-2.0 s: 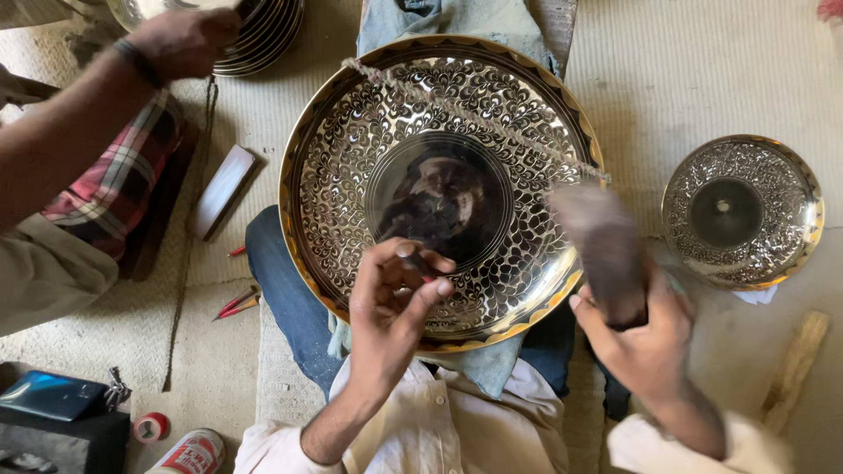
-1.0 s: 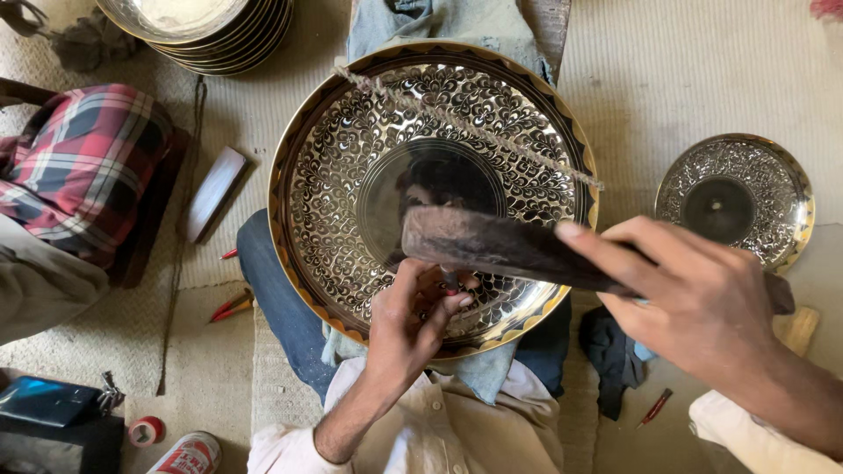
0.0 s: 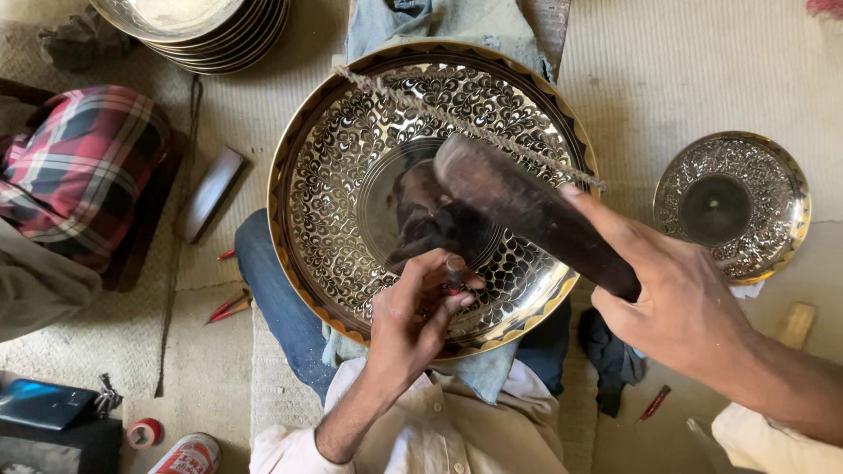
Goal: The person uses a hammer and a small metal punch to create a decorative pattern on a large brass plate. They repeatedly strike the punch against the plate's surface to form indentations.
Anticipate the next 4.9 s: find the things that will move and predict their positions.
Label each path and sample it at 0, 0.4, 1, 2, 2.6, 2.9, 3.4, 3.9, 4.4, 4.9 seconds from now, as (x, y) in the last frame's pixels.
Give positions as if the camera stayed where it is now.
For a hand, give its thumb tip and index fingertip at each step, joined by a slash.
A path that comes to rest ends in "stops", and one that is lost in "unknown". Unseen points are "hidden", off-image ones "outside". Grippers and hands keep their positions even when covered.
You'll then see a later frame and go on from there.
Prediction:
dark wooden mallet stick: (547, 217) (539, 235) (538, 237) (556, 247) (571, 255) (558, 238) (575, 256) (560, 210) (557, 241) (572, 257)
small metal punch with red band: (454, 274) (456, 277) (456, 279) (444, 276) (461, 279) (454, 269) (465, 281) (467, 277) (471, 279) (472, 285)
left hand: (463, 294)/(455, 260) (458, 295)/(456, 261) (461, 297)/(459, 259) (459, 293)/(444, 258) (469, 294)/(465, 256) (467, 289)/(456, 251) (472, 291)/(468, 257) (470, 292)/(469, 258) (475, 298)/(476, 259) (477, 298)/(477, 259)
right hand: (608, 287)/(581, 181) (617, 285)/(575, 190) (609, 289)/(559, 199) (628, 286)/(557, 209) (620, 286)/(570, 208) (624, 283)/(577, 200) (650, 283)/(557, 217) (618, 282)/(595, 177) (638, 285)/(578, 211) (641, 294)/(571, 229)

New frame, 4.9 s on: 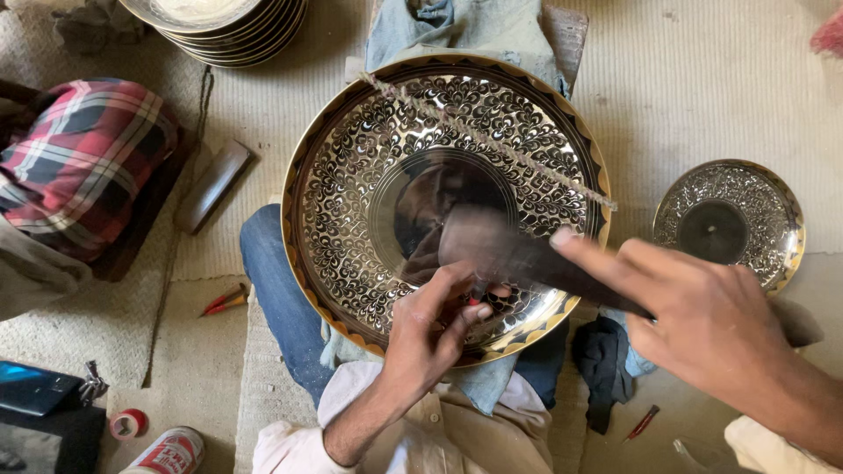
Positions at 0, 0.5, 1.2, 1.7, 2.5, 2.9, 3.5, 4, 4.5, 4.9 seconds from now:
dark wooden mallet stick: (573, 270) (564, 269) (615, 340) hidden hidden (623, 348) (745, 260) (565, 234) (516, 236) (486, 239)
small metal punch with red band: (476, 292) (470, 301) (282, 295) (302, 273) (300, 281) (283, 306) (413, 251) (419, 257) stops
left hand: (480, 306)/(483, 267) (478, 309)/(487, 275) (304, 302)/(272, 288) (317, 280)/(290, 263) (324, 285)/(290, 270) (302, 292)/(261, 300) (433, 269)/(407, 243) (428, 270)/(415, 239) (428, 267)/(415, 243) (429, 267)/(413, 252)
right hand: (638, 309)/(574, 243) (622, 320)/(584, 238) (575, 327)/(584, 296) (574, 326)/(583, 299) (568, 328)/(580, 302) (572, 327)/(586, 300) (649, 329)/(687, 262) (604, 278)/(624, 199) (604, 257)/(530, 207) (565, 256)/(539, 204)

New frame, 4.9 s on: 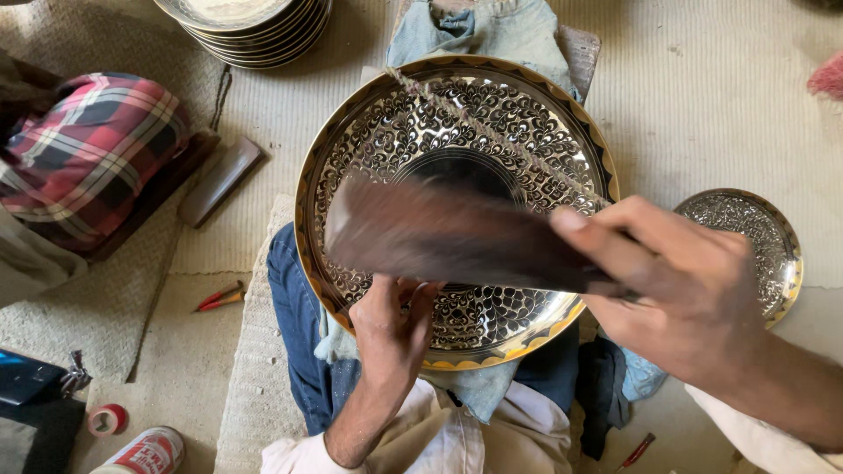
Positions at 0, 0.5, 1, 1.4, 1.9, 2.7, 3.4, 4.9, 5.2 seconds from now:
dark wooden mallet stick: (494, 246) (500, 229) (536, 246) (515, 241) (543, 251) (612, 273) (738, 273) (562, 277) (558, 234)
small metal punch with red band: (424, 270) (421, 262) (425, 276) (425, 269) (423, 276) (434, 273) (463, 279) (460, 291) (463, 281)
left hand: (429, 280)/(415, 263) (430, 280)/(416, 246) (431, 281)/(420, 252) (429, 287)/(422, 248) (432, 284)/(419, 253) (450, 292)/(433, 256) (466, 300)/(467, 265) (452, 301)/(462, 267) (461, 300)/(464, 266)
right hand: (567, 271)/(551, 209) (588, 264)/(521, 206) (590, 260)/(517, 208) (603, 265)/(524, 201) (604, 265)/(524, 212) (591, 315)/(630, 267) (633, 337)/(680, 314) (618, 304)/(567, 238) (618, 303)/(575, 226)

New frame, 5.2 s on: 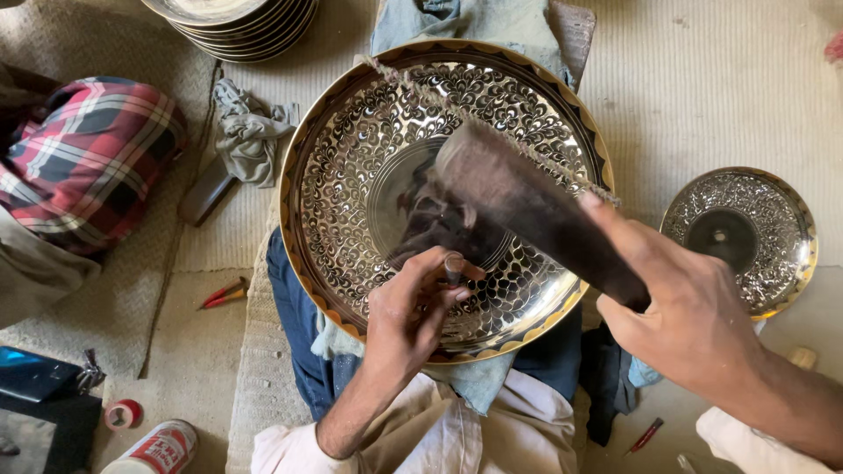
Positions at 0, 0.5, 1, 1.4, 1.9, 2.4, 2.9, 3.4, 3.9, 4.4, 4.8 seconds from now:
dark wooden mallet stick: (551, 217) (544, 243) (555, 255) (688, 339) (710, 390) (589, 389) (648, 403) (662, 382) (615, 368) (612, 365) (617, 361)
small metal punch with red band: (453, 270) (455, 271) (457, 277) (454, 284) (505, 337) (498, 348) (504, 341) (507, 341) (501, 341) stops
left hand: (452, 289)/(453, 255) (455, 291)/(457, 253) (460, 289)/(453, 267) (456, 302)/(474, 263) (475, 343)/(539, 328) (470, 358)/(539, 348) (476, 355)/(535, 345) (474, 348)/(533, 342) (472, 342)/(542, 336) (461, 340)/(535, 338) (468, 345)/(538, 338)
right hand: (616, 288)/(566, 210) (626, 292)/(572, 212) (617, 293)/(581, 201) (582, 345)/(612, 306) (604, 431)/(663, 399) (601, 427)/(653, 403) (609, 420)/(664, 398) (621, 413)/(674, 370) (632, 404)/(663, 351) (637, 404)/(693, 346) (634, 404)/(660, 347)

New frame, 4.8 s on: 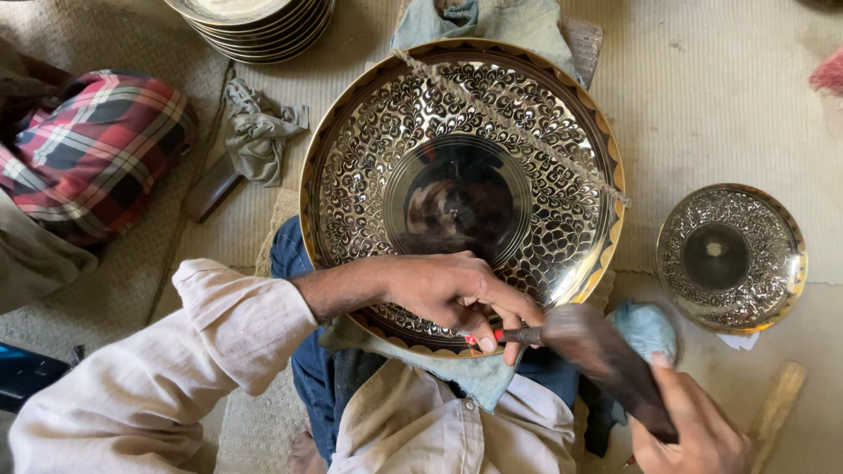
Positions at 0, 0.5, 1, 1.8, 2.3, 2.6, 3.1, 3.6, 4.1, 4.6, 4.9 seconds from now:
dark wooden mallet stick: (615, 369) (697, 389) (662, 349) (698, 365) (773, 396) (634, 341) (700, 333) (699, 330) (660, 337) (758, 329) (632, 317)
small metal punch with red band: (510, 336) (484, 212) (503, 255) (533, 310) (537, 315) (534, 315) (536, 315) (535, 317) (534, 317) (534, 311) (523, 282)
left hand: (478, 341)/(548, 332) (480, 243)/(499, 194) (502, 285)/(529, 234) (517, 334)/(560, 295) (518, 342)/(566, 303) (516, 338)/(560, 303) (513, 332)/(567, 308) (514, 334)/(563, 311) (502, 324)/(564, 311) (512, 326)/(558, 298) (518, 315)/(540, 261)
right hand: (632, 412)/(657, 354) (584, 378)/(623, 353) (579, 377)/(603, 361) (620, 396)/(664, 374) (673, 383)/(730, 366) (667, 392)/(706, 333) (675, 394)/(723, 318) (685, 395)/(718, 318) (693, 389)/(700, 315) (670, 382)/(722, 319) (654, 359)/(670, 295)

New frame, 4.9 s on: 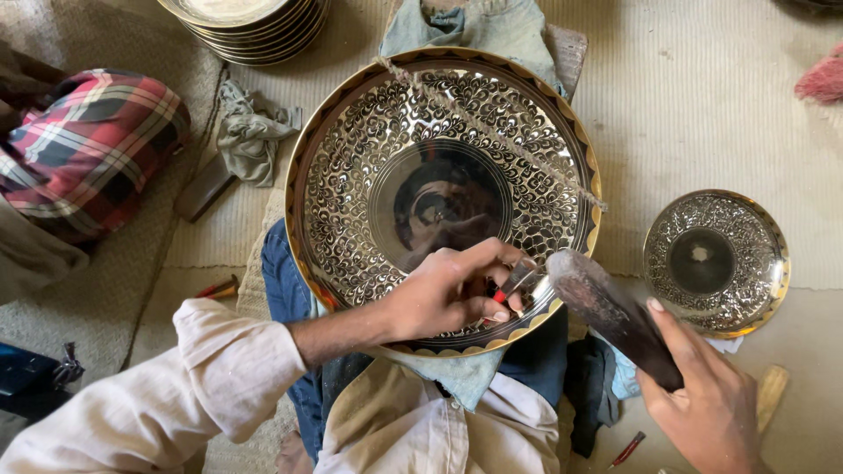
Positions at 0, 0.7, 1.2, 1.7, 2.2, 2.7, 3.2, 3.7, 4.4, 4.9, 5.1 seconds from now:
dark wooden mallet stick: (619, 320) (593, 289) (643, 249) (616, 279) (618, 298) (591, 274) (738, 268) (590, 276) (612, 298) (657, 275) (630, 282)
left hand: (504, 317)/(526, 263) (501, 317)/(529, 270) (507, 319)/(528, 271) (506, 321)/(528, 271) (507, 319)/(518, 284) (501, 308)/(522, 264) (502, 314)/(523, 270) (504, 315)/(528, 270) (505, 318)/(518, 281) (501, 313)/(524, 267) (500, 312)/(525, 268)
right hand: (640, 361)/(655, 298) (626, 327)/(638, 244) (631, 333)/(634, 243) (645, 333)/(638, 250) (654, 341)/(647, 253) (640, 329)/(619, 253) (639, 305)/(690, 246) (635, 330)/(620, 253) (646, 333)/(666, 247) (653, 338)/(670, 253) (644, 333)/(666, 249)

